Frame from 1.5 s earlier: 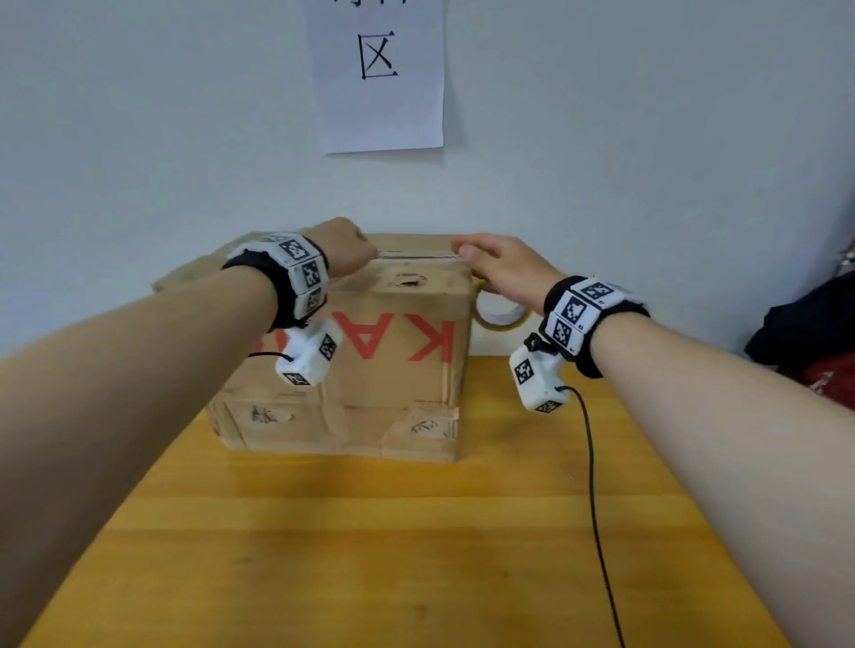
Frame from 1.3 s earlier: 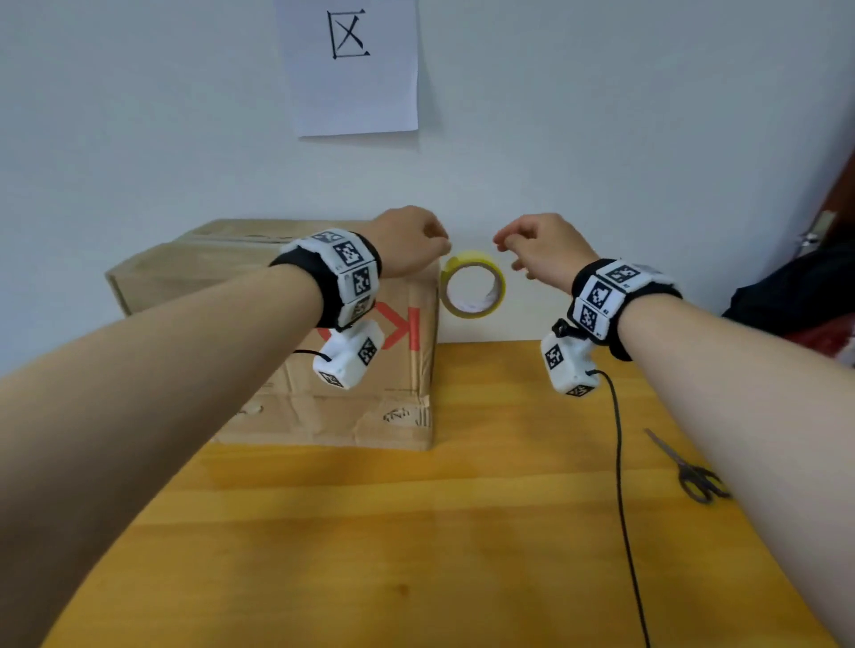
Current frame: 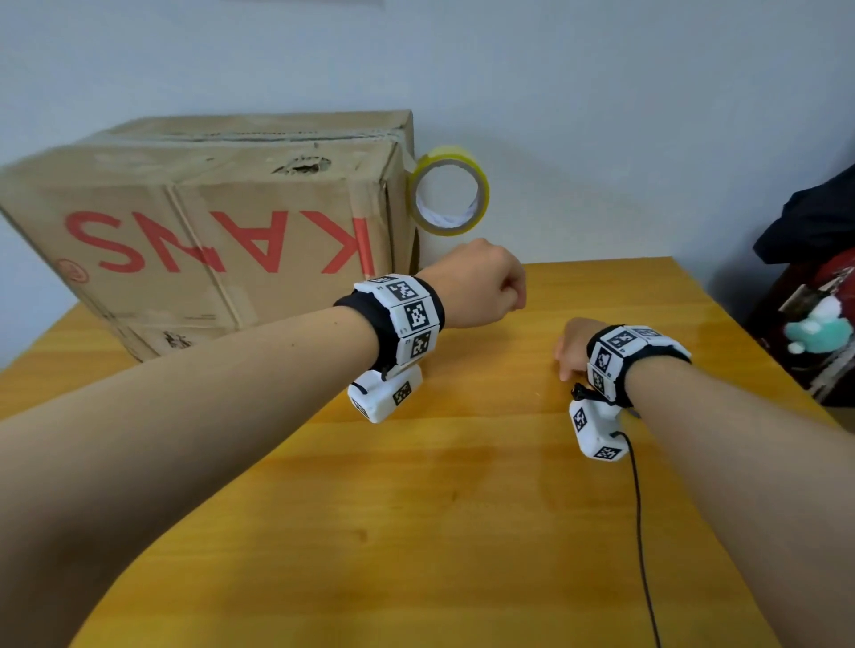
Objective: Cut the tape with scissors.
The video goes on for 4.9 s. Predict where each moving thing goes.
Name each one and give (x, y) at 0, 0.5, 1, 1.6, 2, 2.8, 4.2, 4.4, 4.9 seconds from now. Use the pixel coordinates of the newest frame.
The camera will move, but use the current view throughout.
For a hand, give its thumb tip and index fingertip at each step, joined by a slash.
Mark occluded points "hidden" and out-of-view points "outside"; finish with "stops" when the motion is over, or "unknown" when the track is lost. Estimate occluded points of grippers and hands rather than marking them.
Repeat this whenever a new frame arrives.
yellow tape roll: (448, 191) (448, 191) (448, 191) (448, 191) (448, 191) (448, 191) (397, 210) (399, 205) (397, 192)
black-handled scissors: hidden hidden hidden (475, 338) (467, 331) (472, 289) (373, 119) (359, 107) (334, 103)
left hand: (503, 285)/(519, 307) (457, 321)/(476, 335) (463, 337)/(490, 346) (492, 346)/(482, 354) (490, 335)/(485, 367) (493, 284)/(507, 301) (405, 169)/(414, 194) (403, 163)/(415, 194) (386, 173)/(415, 184)
right hand: (562, 382)/(570, 367) (499, 367)/(511, 357) (554, 371)/(564, 362) (464, 316)/(458, 311) (455, 304)/(468, 294) (471, 275)/(476, 304) (395, 139)/(404, 156) (381, 131)/(390, 151) (374, 144)/(368, 156)

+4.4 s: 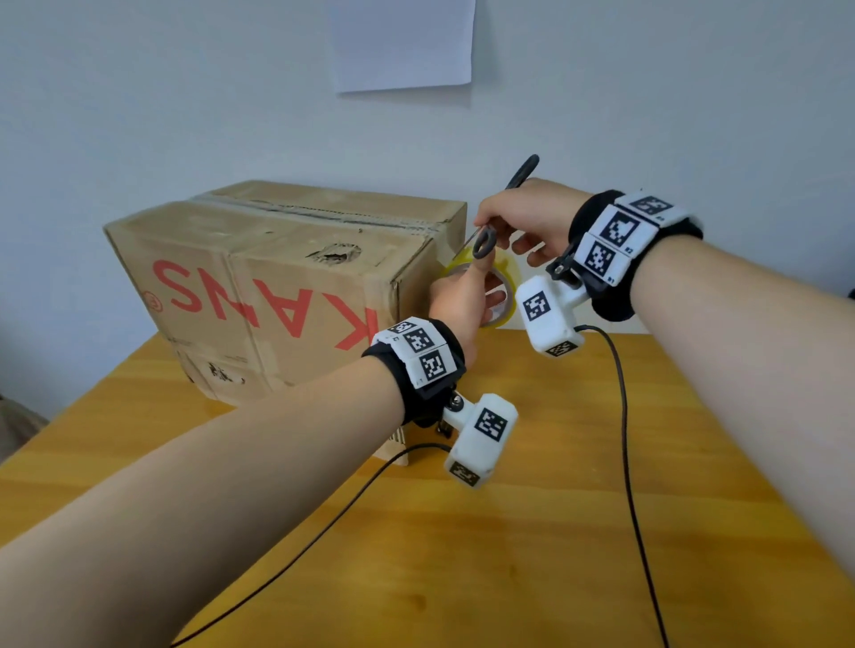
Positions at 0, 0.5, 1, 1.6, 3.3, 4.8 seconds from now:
yellow tape roll: (486, 285) (487, 273) (487, 272) (487, 272) (491, 267) (507, 362)
black-handled scissors: (494, 223) (473, 218) (473, 225) (473, 225) (469, 222) (566, 350)
left hand: (491, 247)/(496, 273) (474, 254)/(496, 264) (470, 257)/(485, 262) (470, 257)/(481, 262) (472, 265)/(482, 266) (506, 362)/(495, 359)
right hand: (475, 221)/(482, 238) (467, 230)/(460, 239) (465, 238)/(467, 245) (462, 235)/(465, 245) (462, 239)/(459, 245) (566, 361)/(570, 372)

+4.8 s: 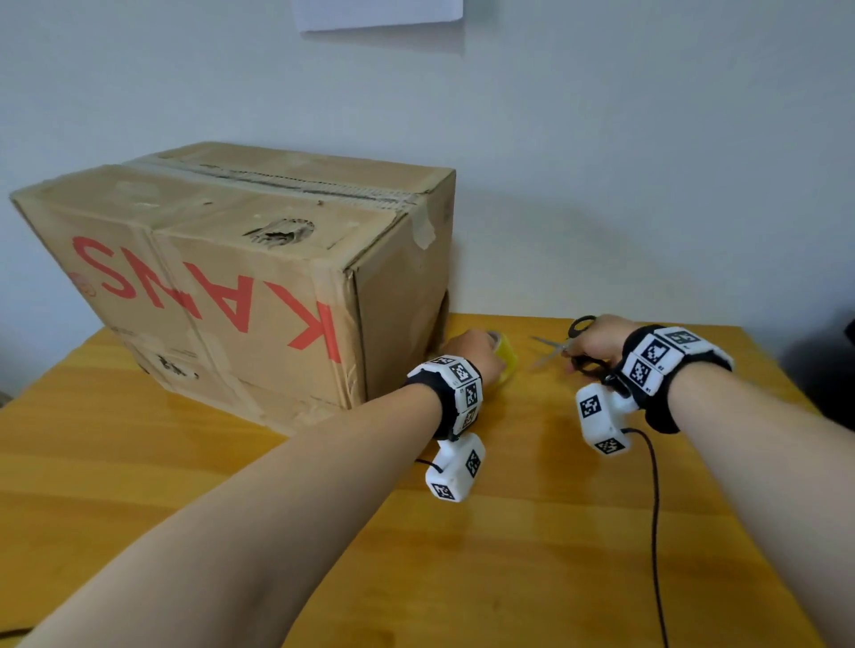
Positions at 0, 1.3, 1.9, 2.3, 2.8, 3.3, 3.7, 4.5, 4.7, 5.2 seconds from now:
cardboard box with red lettering: (261, 281) (261, 281) (261, 281) (261, 281) (261, 281) (269, 310) (309, 328) (342, 346) (351, 345) (357, 341)
yellow tape roll: (500, 357) (458, 406) stops
black-handled scissors: (566, 347) (549, 408) stops
left hand: (498, 358)/(487, 354) (514, 198)/(563, 204) (411, 211)/(409, 209) (401, 205)/(404, 219) (403, 206)/(399, 218) (407, 246)/(391, 245) (369, 304)/(406, 242) (273, 371)/(290, 306) (287, 373)/(290, 307) (288, 336)/(279, 290)
right hand: (566, 357)/(570, 370) (487, 218)/(471, 261) (421, 228)/(422, 251) (424, 259)/(433, 277) (437, 206)/(430, 224) (390, 187)/(370, 206) (420, 206)/(424, 195) (486, 243)/(471, 248) (497, 256)/(490, 262) (493, 274)/(491, 293)

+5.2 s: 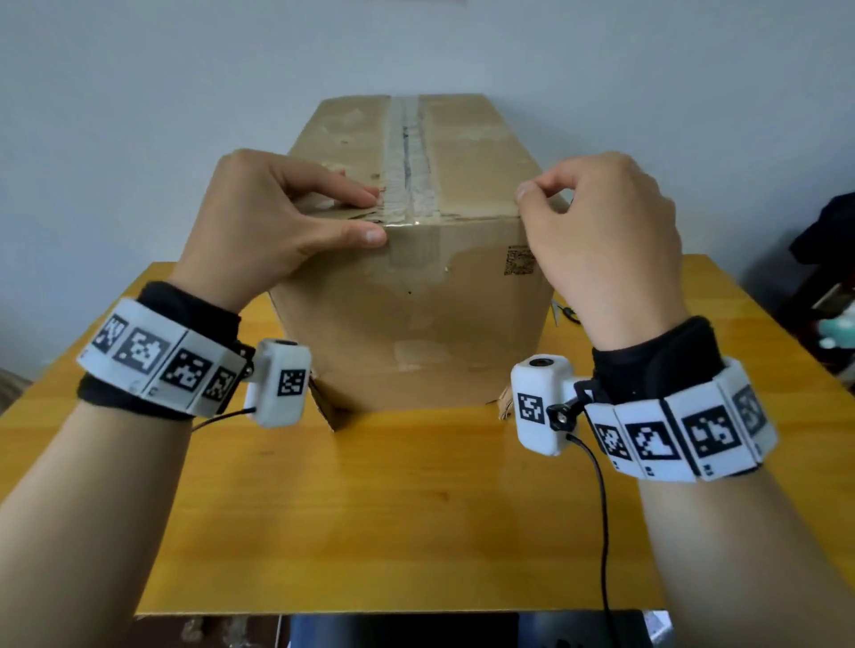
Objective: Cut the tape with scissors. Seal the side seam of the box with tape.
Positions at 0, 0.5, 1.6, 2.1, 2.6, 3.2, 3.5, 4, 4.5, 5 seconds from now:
cardboard box with red lettering: (412, 254) (390, 253) (395, 237) stops
yellow tape roll: (509, 282) (509, 282) hidden (569, 131) (501, 143) (512, 153) (509, 152) (496, 122) (457, 107) (445, 126)
left hand: (386, 230)/(371, 198) (417, 193)/(414, 195) (519, 195)/(476, 187) (511, 185)/(477, 169) (493, 117)/(475, 134) (466, 135)/(452, 111) (493, 171)/(485, 132) (466, 110)/(461, 84) (440, 112)/(464, 92) (441, 105)/(419, 66)
right hand: (534, 176)/(528, 195) (554, 165)/(526, 161) (507, 288)/(504, 299) (590, 162)/(571, 159) (493, 148)/(550, 109) (508, 158)/(550, 103) (506, 156)/(545, 85) (503, 165)/(528, 84) (492, 86)/(517, 61) (478, 135)/(486, 78)

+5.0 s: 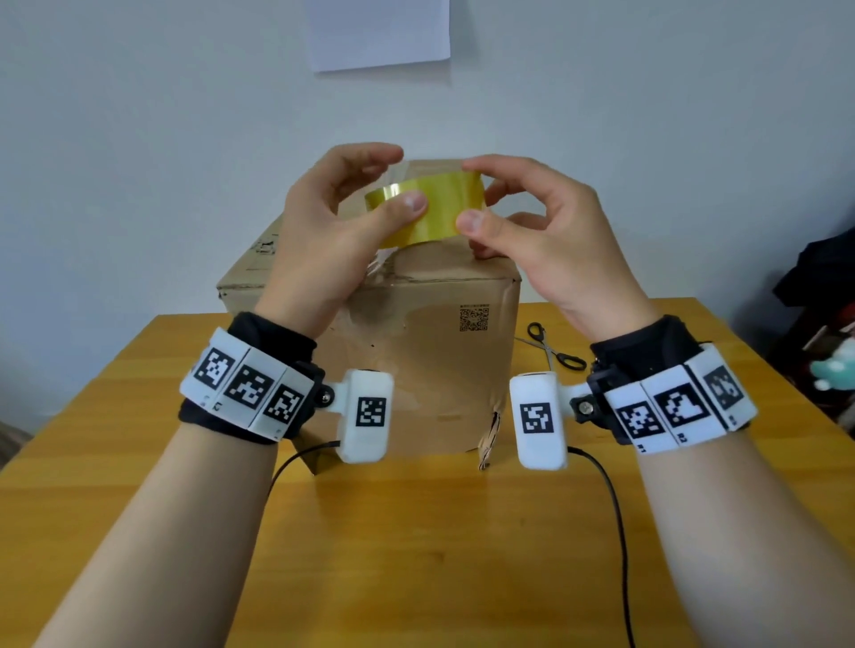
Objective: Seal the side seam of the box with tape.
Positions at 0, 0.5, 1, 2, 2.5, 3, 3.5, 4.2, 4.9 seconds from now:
yellow tape roll: (425, 208) (436, 210) (425, 222) (431, 232) (432, 234) (435, 236) (439, 234) stops
left hand: (420, 191)/(402, 156) (404, 188)/(391, 173) (430, 202)/(417, 193) (434, 219)/(422, 213) (435, 218)/(422, 213) (438, 222)/(425, 217) (439, 222)/(425, 217) stops
right hand: (456, 213)/(462, 163) (466, 202)/(468, 186) (464, 209)/(453, 199) (474, 222)/(448, 219) (485, 222)/(455, 217) (491, 226)/(458, 224) (487, 227)/(460, 219) (495, 231)/(461, 222) (483, 226)/(459, 220)

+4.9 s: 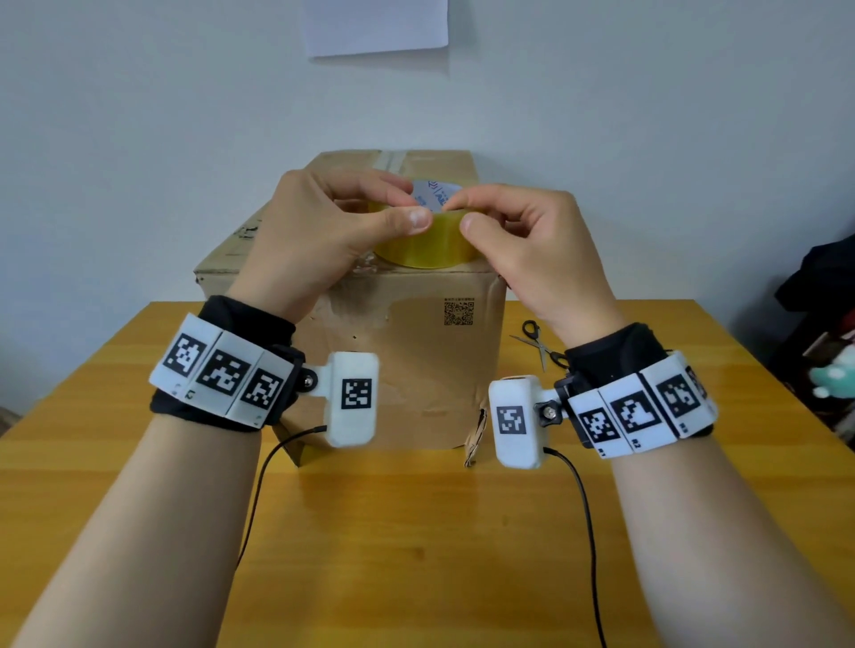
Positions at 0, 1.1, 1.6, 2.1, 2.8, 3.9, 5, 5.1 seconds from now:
right hand: (466, 215)/(441, 207) (473, 213)/(446, 213) (476, 214)/(443, 211) (479, 216)/(445, 214) (484, 215)/(448, 213) (491, 221)/(452, 212) (488, 228)/(449, 206) (490, 231)/(463, 181)

